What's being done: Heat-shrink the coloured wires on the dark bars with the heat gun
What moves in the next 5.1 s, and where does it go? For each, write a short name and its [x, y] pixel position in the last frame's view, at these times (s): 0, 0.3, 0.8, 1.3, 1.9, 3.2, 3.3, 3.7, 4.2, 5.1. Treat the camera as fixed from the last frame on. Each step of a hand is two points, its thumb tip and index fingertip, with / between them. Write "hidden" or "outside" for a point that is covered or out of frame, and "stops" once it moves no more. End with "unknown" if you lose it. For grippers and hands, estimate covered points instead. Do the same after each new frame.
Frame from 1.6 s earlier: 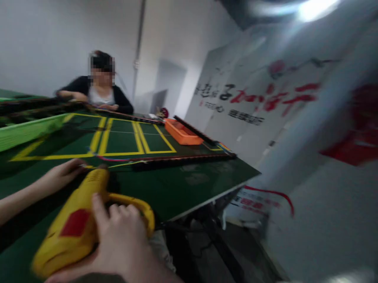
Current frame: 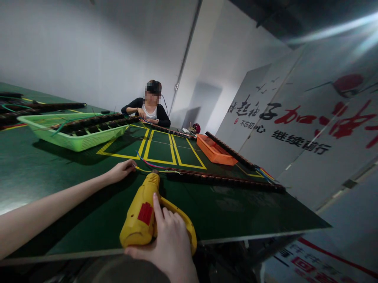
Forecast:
yellow heat gun: [145, 212] [119, 210] [148, 213] [157, 213] [150, 215] [160, 206] [158, 205] [126, 204] [134, 205] [132, 204]
left hand: [137, 167]/[136, 167] [137, 167]/[136, 168] [137, 167]/[137, 168] [138, 165]/[137, 170] [145, 162]/[147, 163] [140, 165]/[139, 167] [140, 165]/[138, 167] [139, 163]/[138, 166] [139, 162]/[139, 164] [137, 160]/[139, 164]
right hand: [124, 257]/[157, 193] [94, 261]/[136, 189] [135, 258]/[162, 193] [147, 252]/[171, 197] [159, 235]/[160, 196] [143, 249]/[170, 191] [140, 248]/[169, 190] [97, 256]/[139, 186] [114, 251]/[147, 187] [108, 251]/[146, 186]

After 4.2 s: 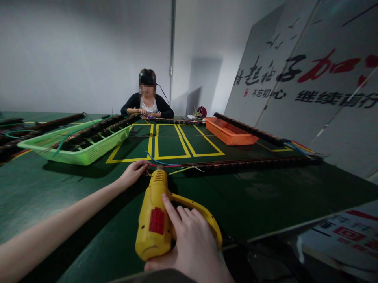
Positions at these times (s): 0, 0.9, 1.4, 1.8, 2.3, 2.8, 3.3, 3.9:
yellow heat gun: [156, 217] [153, 216] [145, 216] [178, 216] [170, 213] [140, 216] [168, 216] [173, 213]
right hand: [146, 276]/[166, 193] [140, 274]/[164, 192] [129, 276]/[158, 192] [167, 270]/[189, 194] [157, 261]/[182, 194] [118, 275]/[152, 193] [157, 267]/[182, 194] [161, 258]/[187, 194]

